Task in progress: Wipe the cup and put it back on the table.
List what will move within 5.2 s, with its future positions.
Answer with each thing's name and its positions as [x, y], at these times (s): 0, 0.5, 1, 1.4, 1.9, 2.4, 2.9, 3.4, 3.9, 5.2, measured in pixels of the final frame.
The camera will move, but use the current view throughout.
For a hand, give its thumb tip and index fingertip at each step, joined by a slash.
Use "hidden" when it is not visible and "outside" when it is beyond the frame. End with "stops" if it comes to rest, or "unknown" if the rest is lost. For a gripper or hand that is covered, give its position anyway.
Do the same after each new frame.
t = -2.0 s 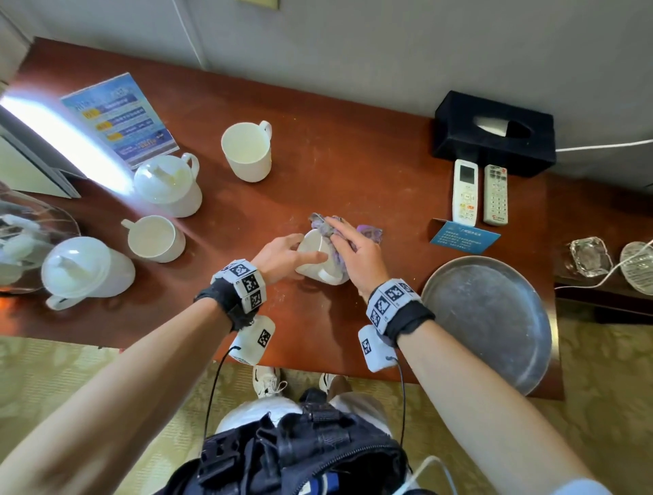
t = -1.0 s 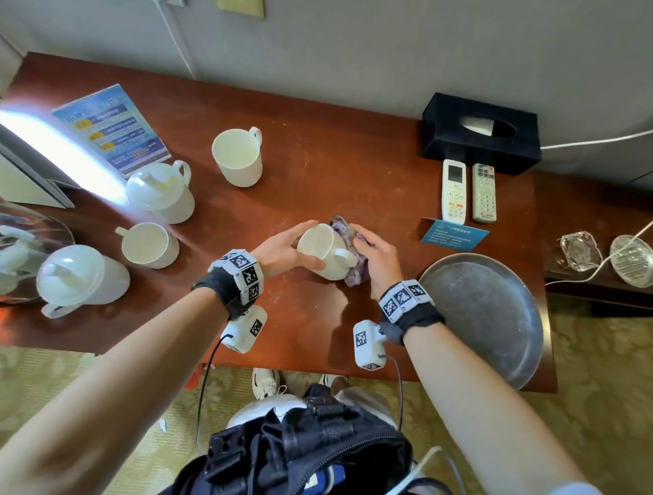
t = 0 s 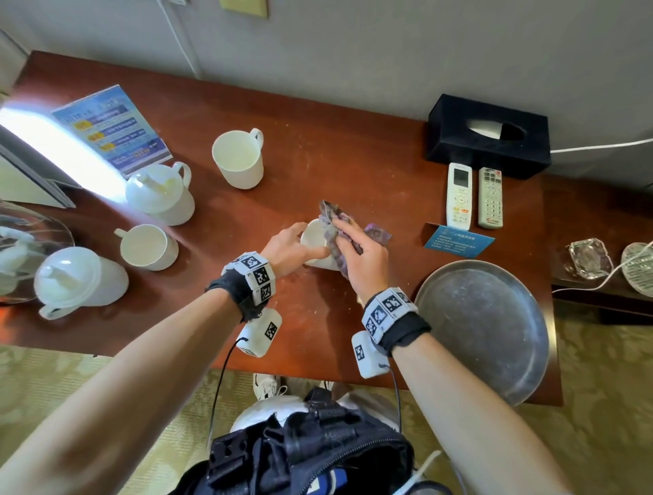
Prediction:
white mug: [322, 247] [319, 249] [323, 240] [326, 233] [322, 239] [328, 239] [325, 239] [321, 242] [321, 244] [381, 204]
purple and grey cloth: [347, 234] [344, 228] [349, 229] [348, 231] [343, 219] [356, 225] [352, 226] [337, 213] [338, 219] [422, 271]
left hand: [332, 251]/[311, 226] [330, 252]/[309, 233] [332, 236]/[312, 225] [328, 233]/[316, 230] [330, 240]/[306, 217] [332, 244]/[308, 220] [330, 245]/[306, 222] [331, 251]/[307, 229] [327, 254]/[305, 231] [392, 218]/[368, 172]
right hand: [342, 236]/[336, 219] [334, 233]/[328, 217] [346, 235]/[344, 219] [352, 215]/[350, 205] [337, 219]/[330, 205] [355, 218]/[353, 207] [352, 222]/[349, 209] [340, 221]/[334, 208] [343, 229]/[335, 213] [441, 233]/[441, 226]

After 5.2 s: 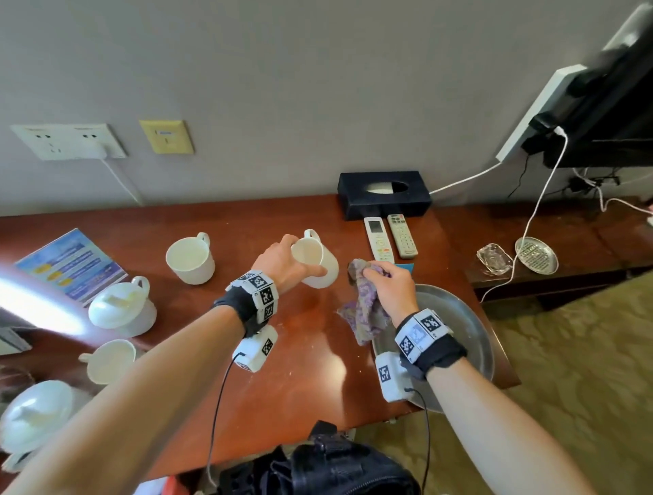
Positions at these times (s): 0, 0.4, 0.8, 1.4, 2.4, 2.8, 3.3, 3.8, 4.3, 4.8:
white mug: [315, 261] [339, 247] [351, 240] [360, 232] stops
white mug: [191, 260] [191, 260] [191, 260] [191, 260] [191, 260] [195, 258] [202, 260] [231, 279] [247, 315] [248, 322]
purple and grey cloth: [363, 303] [391, 285] [404, 273] [408, 268] [278, 305] [271, 295] [281, 289] [287, 293] [270, 312] [263, 316]
left hand: [325, 268]/[299, 240] [352, 254]/[330, 225] [362, 248]/[346, 219] [371, 241]/[348, 213] [203, 273]/[172, 249] [203, 264]/[173, 237] [207, 265]/[188, 234] [233, 281]/[213, 255] [244, 318]/[227, 295] [244, 331]/[231, 301]
right hand: [365, 269]/[365, 264] [388, 252]/[387, 249] [399, 246]/[399, 246] [405, 238]/[398, 241] [270, 273]/[271, 269] [263, 265]/[265, 260] [276, 260]/[278, 257] [282, 263]/[284, 259] [264, 290]/[267, 282] [263, 305]/[261, 295]

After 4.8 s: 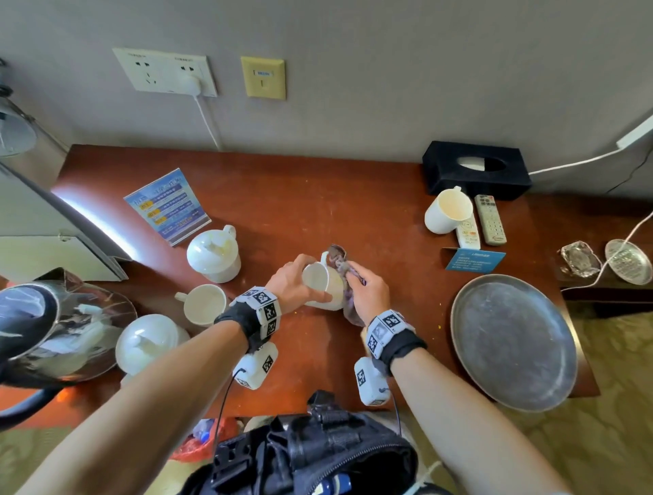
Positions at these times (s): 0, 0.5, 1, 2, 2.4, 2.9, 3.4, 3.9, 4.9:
white mug: [323, 286] [318, 286] [323, 300] [325, 291] [328, 291] [319, 291] [317, 295] [321, 291] [320, 282]
purple and grey cloth: [347, 284] [332, 273] [343, 286] [353, 285] [360, 295] [343, 280] [342, 288] [349, 286] [349, 282]
left hand: [331, 296]/[315, 264] [335, 297]/[313, 269] [342, 305]/[320, 281] [341, 302]/[316, 268] [340, 299]/[312, 265] [340, 299]/[310, 269] [337, 308]/[307, 274] [338, 299]/[312, 271] [342, 290]/[314, 269]
right hand: [349, 273]/[346, 262] [335, 272]/[328, 261] [350, 286]/[342, 275] [352, 271]/[345, 263] [361, 277]/[354, 267] [346, 269]/[336, 260] [346, 277]/[336, 267] [351, 273]/[344, 264] [344, 260]/[337, 250]

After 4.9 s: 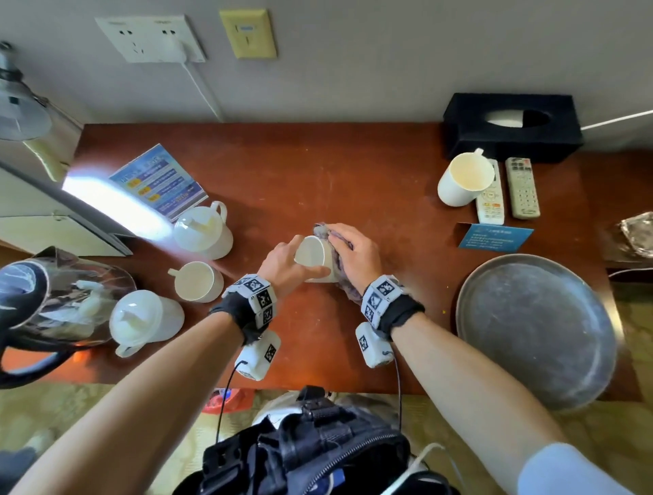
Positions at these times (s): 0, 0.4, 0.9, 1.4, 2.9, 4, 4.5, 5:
white mug: [316, 259] [317, 262] [319, 259] [320, 254] [311, 253] [312, 260] [322, 251] [324, 248]
left hand: [330, 271]/[305, 246] [329, 272]/[303, 240] [330, 267]/[304, 242] [331, 257]/[307, 240] [325, 257]/[299, 225] [328, 269]/[307, 252] [333, 256]/[312, 255] [330, 251]/[314, 255]
right hand: [332, 238]/[326, 227] [342, 236]/[336, 228] [344, 237]/[339, 226] [346, 239]/[342, 225] [334, 234]/[324, 218] [327, 248]/[315, 232] [346, 228]/[335, 219] [351, 228]/[339, 221]

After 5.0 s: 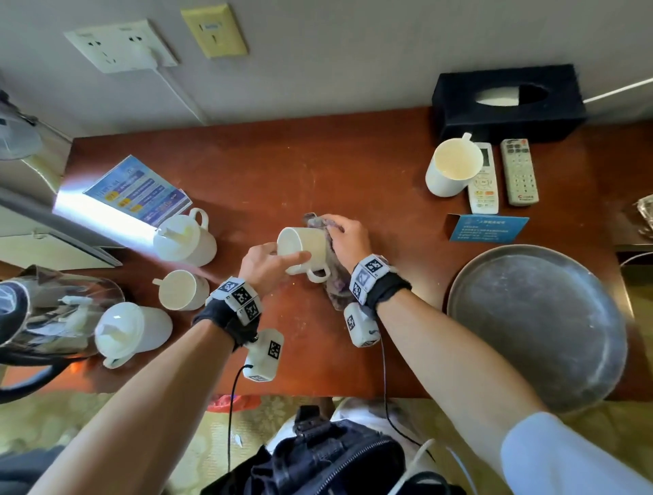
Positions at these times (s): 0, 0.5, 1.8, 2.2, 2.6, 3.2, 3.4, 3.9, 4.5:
white mug: [303, 250] [303, 245] [300, 235] [298, 238] [303, 239] [302, 242] [300, 237] [300, 234] [301, 242]
purple and grey cloth: [333, 263] [333, 260] [327, 250] [322, 246] [334, 251] [333, 251] [332, 254] [332, 245] [329, 249]
left hand: [308, 253]/[295, 257] [306, 240]/[287, 257] [305, 235]/[297, 221] [309, 238]/[293, 221] [306, 241]/[283, 218] [302, 245]/[289, 218] [300, 241]/[291, 224] [304, 229]/[290, 233] [309, 247]/[289, 224]
right hand: [333, 227]/[321, 220] [329, 224]/[320, 212] [317, 222]/[307, 205] [315, 225]/[305, 209] [329, 224]/[320, 209] [331, 227]/[327, 211] [334, 244]/[331, 225] [336, 218]/[333, 200] [331, 222]/[322, 203]

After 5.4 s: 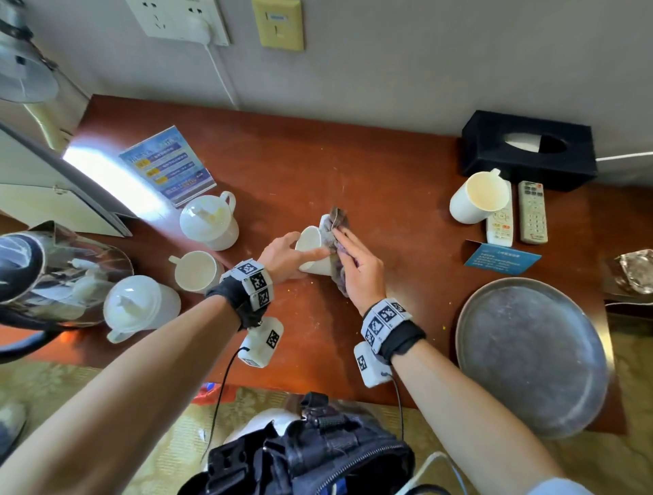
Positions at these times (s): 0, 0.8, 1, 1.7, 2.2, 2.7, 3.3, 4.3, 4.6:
white mug: [315, 252] [310, 260] [311, 259] [334, 257] [399, 237] [430, 207] [446, 183] [436, 186] [436, 186]
purple and grey cloth: [335, 248] [324, 250] [336, 259] [364, 272] [446, 281] [484, 261] [492, 255] [344, 253] [300, 256]
left hand: [328, 247]/[302, 235] [314, 240]/[300, 243] [310, 240]/[301, 248] [336, 247]/[315, 233] [409, 241]/[380, 210] [448, 206]/[416, 180] [460, 193]/[434, 161] [293, 217]/[272, 185] [234, 230]/[207, 191]
right hand: [340, 249]/[335, 230] [330, 244]/[322, 225] [337, 235]/[329, 219] [376, 251]/[370, 237] [479, 259]/[475, 247] [526, 235]/[521, 223] [537, 230]/[531, 217] [352, 210]/[345, 203] [301, 214]/[297, 212]

